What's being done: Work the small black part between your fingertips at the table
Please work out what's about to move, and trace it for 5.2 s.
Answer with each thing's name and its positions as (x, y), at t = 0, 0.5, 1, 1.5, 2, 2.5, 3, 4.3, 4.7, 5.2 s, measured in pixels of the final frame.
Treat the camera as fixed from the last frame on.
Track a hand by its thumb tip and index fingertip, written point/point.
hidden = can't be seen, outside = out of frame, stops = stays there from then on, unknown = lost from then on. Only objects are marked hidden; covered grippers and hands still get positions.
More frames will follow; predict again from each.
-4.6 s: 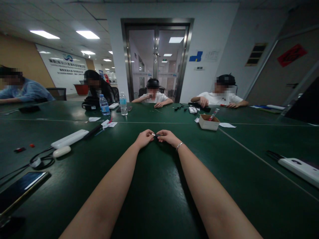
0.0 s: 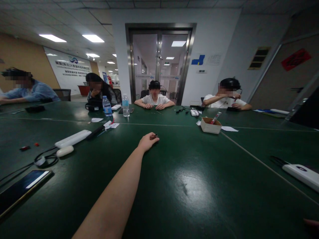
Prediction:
left hand: (174, 142)/(172, 140) (174, 142)/(173, 140) (174, 141)/(172, 140) (170, 136)/(169, 136) (169, 137)/(170, 135) (170, 138)/(170, 136) (169, 136)/(169, 138) stops

